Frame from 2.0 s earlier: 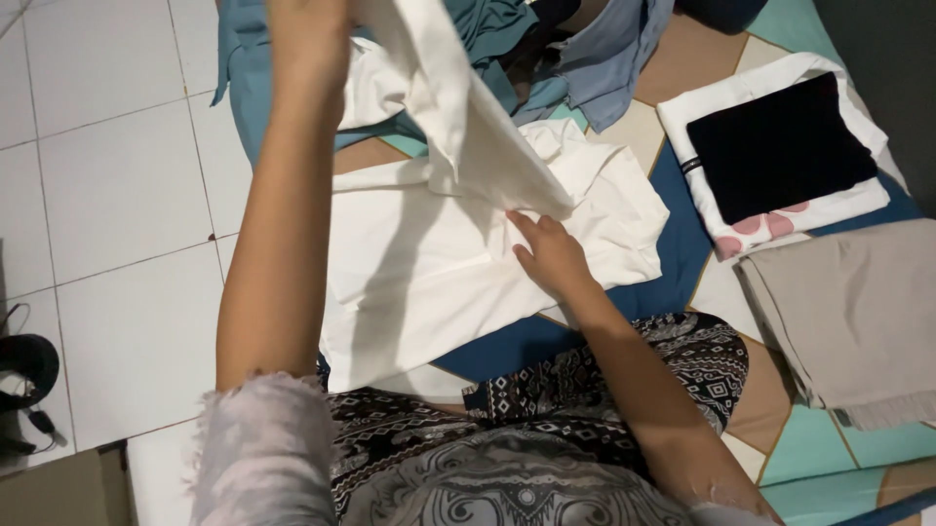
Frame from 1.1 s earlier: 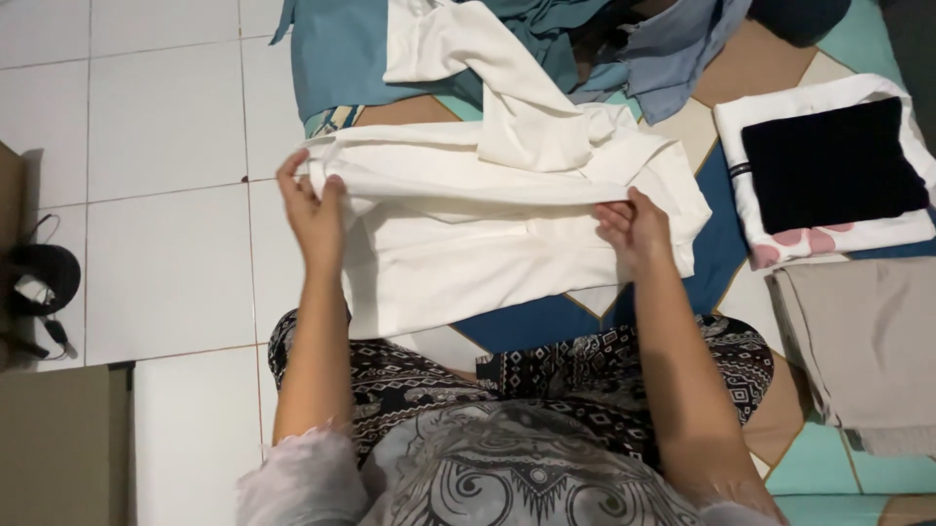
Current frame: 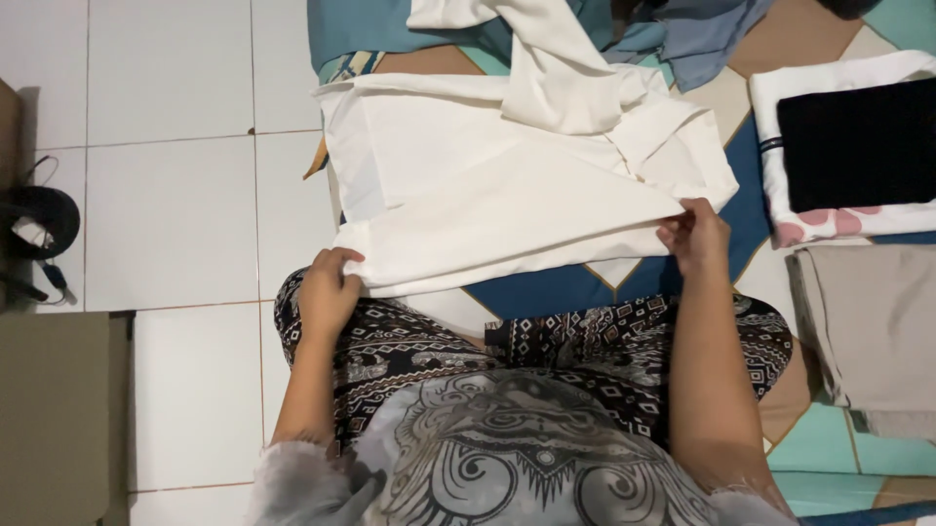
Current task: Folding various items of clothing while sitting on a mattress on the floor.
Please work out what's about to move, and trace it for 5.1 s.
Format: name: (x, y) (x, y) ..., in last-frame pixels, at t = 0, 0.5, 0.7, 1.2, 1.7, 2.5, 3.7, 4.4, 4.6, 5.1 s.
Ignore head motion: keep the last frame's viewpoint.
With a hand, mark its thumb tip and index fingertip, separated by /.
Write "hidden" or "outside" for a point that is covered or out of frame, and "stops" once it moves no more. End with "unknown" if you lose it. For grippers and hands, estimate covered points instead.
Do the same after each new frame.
white long-sleeved shirt: (519, 175) (515, 175) (515, 172) (510, 180) (514, 185) (509, 184) (528, 218) (531, 210) stops
left hand: (352, 279)/(358, 261) (412, 295)/(398, 226) (395, 281)/(398, 225) (483, 244)/(481, 199) (414, 212)/(390, 171) (344, 111)/(341, 104) (360, 186)/(351, 179) (373, 165)/(368, 172) (373, 165)/(364, 173) (436, 204)/(403, 164)
right hand: (686, 199)/(677, 206) (680, 201)/(701, 187) (675, 208)/(685, 195) (512, 226)/(521, 183) (593, 202)/(615, 165) outside (644, 128)/(674, 98) (656, 112)/(661, 107) (660, 110)/(665, 100) (602, 143)/(638, 108)

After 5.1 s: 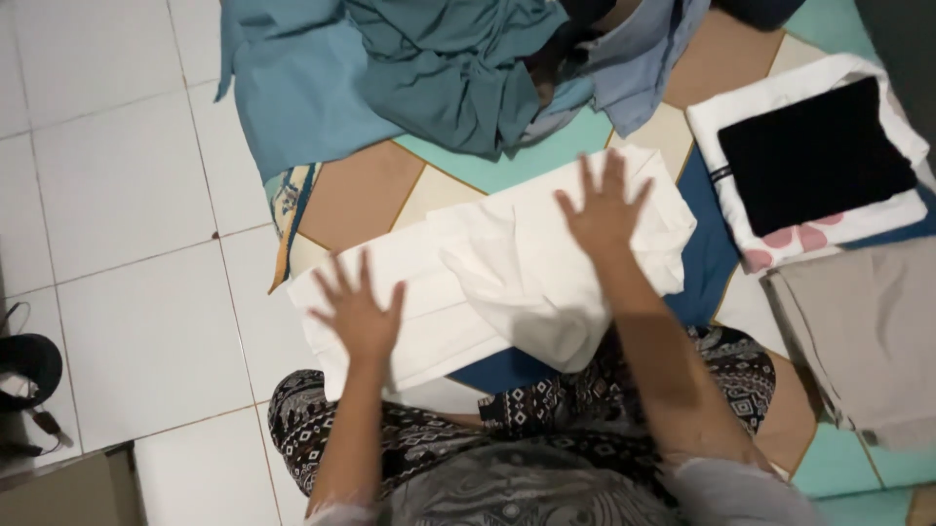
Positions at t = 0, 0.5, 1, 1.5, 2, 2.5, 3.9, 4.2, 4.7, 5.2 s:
white long-sleeved shirt: (494, 272) (490, 266) (500, 271) (503, 266) (516, 277) (511, 271) (490, 280) (489, 288) (480, 278) (473, 274)
left hand: (404, 282)/(366, 249) (407, 276)/(379, 242) (463, 259)/(474, 218) (463, 292)/(473, 284) (530, 468)/(535, 468) (457, 352)/(498, 343) (342, 377)/(299, 345) (404, 458)/(380, 428) (307, 395)/(289, 395) (241, 277)/(223, 270)
right hand: (556, 193)/(584, 155) (545, 205)/(564, 164) (548, 277)/(558, 254) (555, 363)/(542, 349) (596, 235)/(615, 204) (594, 252)/(630, 210) (613, 239)/(615, 210) (611, 245)/(615, 208) (626, 241)/(600, 225) (589, 196)/(590, 189)

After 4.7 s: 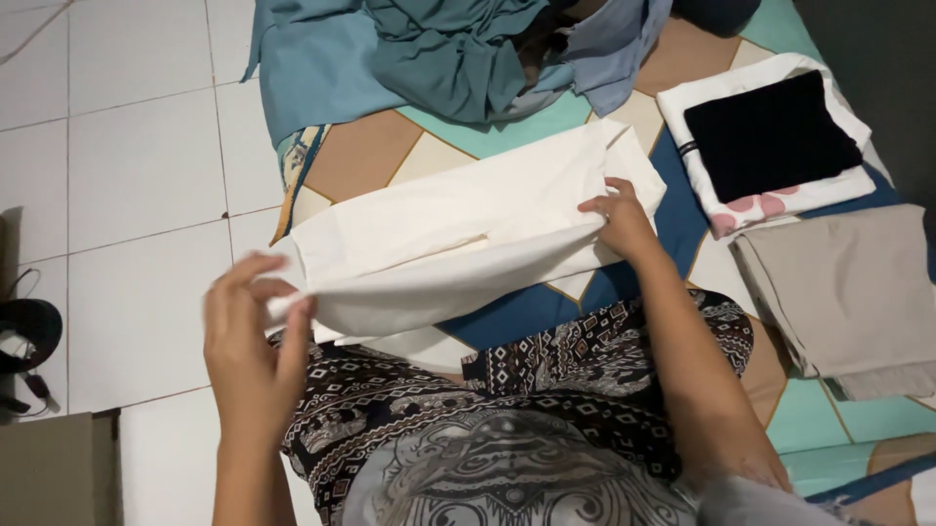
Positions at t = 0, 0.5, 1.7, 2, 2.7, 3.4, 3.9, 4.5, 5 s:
white long-sleeved shirt: (471, 237) (464, 243) (471, 250) (466, 249) (471, 246) (498, 238) (525, 228) (539, 223) (561, 223)
left hand: (309, 303)/(293, 297) (243, 233)/(227, 226) (293, 255)/(289, 254) (289, 264)/(277, 274) (301, 267)/(291, 286) (347, 226)/(324, 219) (467, 183)/(474, 178) (493, 233)/(474, 193) (524, 236)/(512, 194)
right hand: (608, 222)/(585, 207) (574, 176)/(576, 171) (573, 173)/(572, 172) (605, 183)/(590, 167) (501, 222)/(507, 185) (427, 228)/(426, 195) (533, 198)/(505, 198) (586, 189)/(598, 165) (639, 183)/(656, 152)

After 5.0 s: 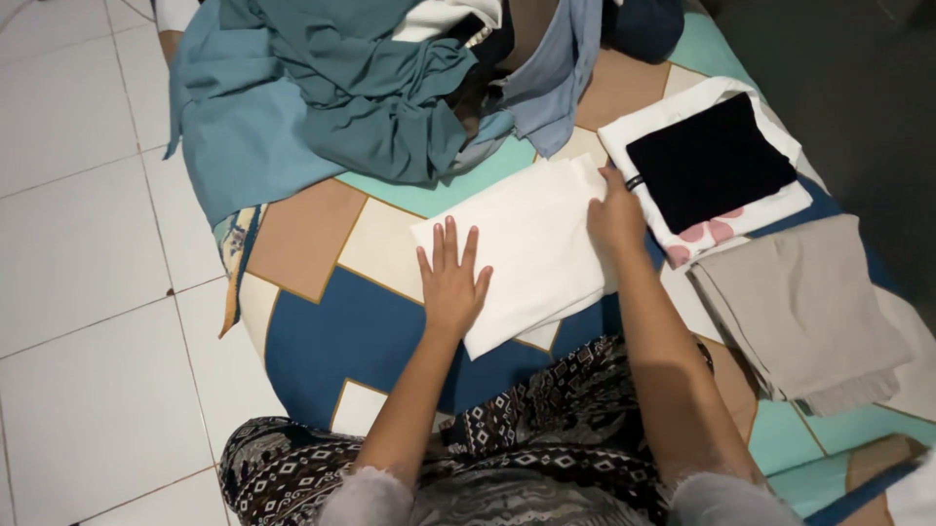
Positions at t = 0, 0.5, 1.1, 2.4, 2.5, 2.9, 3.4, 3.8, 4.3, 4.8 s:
white long-sleeved shirt: (522, 248) (517, 253) (486, 244) (477, 240) (475, 243) (480, 233) (480, 236) (489, 236) (500, 221) (565, 196)
left hand: (487, 267)/(470, 227) (437, 245)/(424, 213) (463, 256)/(457, 219) (454, 259)/(446, 224) (432, 259)/(419, 224) (462, 233)/(456, 200) (414, 242)/(389, 245) (416, 246)/(403, 246) (445, 237)/(414, 227) (522, 214)/(483, 193)
right hand: (592, 200)/(604, 169) (500, 245)/(505, 211) (461, 251)/(462, 216) (471, 251)/(475, 214) (494, 250)/(504, 214) (463, 237)/(467, 200) (535, 225)/(581, 216) (546, 224)/(571, 213) (493, 265)/(452, 271) (600, 179)/(565, 165)

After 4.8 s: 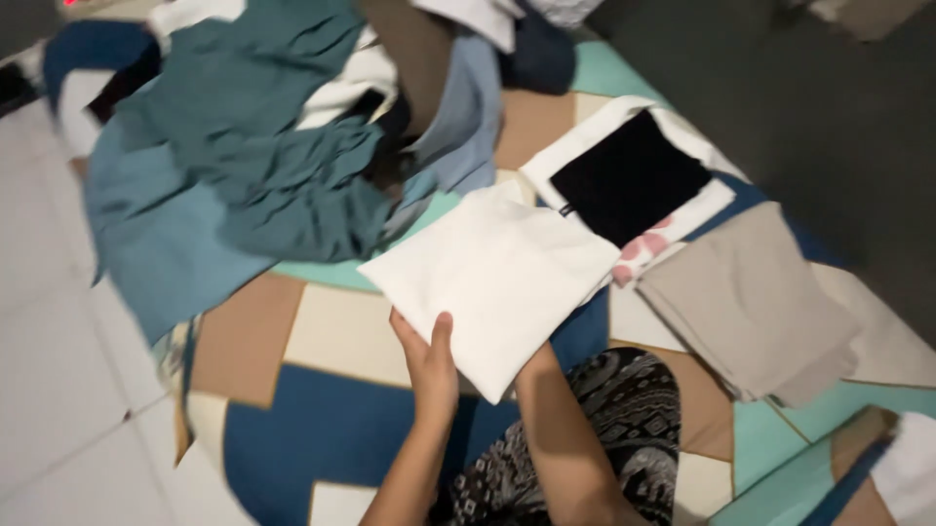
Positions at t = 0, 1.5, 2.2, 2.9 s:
white long-sleeved shirt: (490, 281) (629, 184) stops
left hand: (444, 316)/(405, 295) (575, 216)/(553, 177) (533, 187)/(520, 186) (626, 239)/(602, 180)
right hand: (527, 249)/(490, 239) (772, 171)/(737, 169) (594, 161)/(607, 129) (622, 133)/(634, 109)

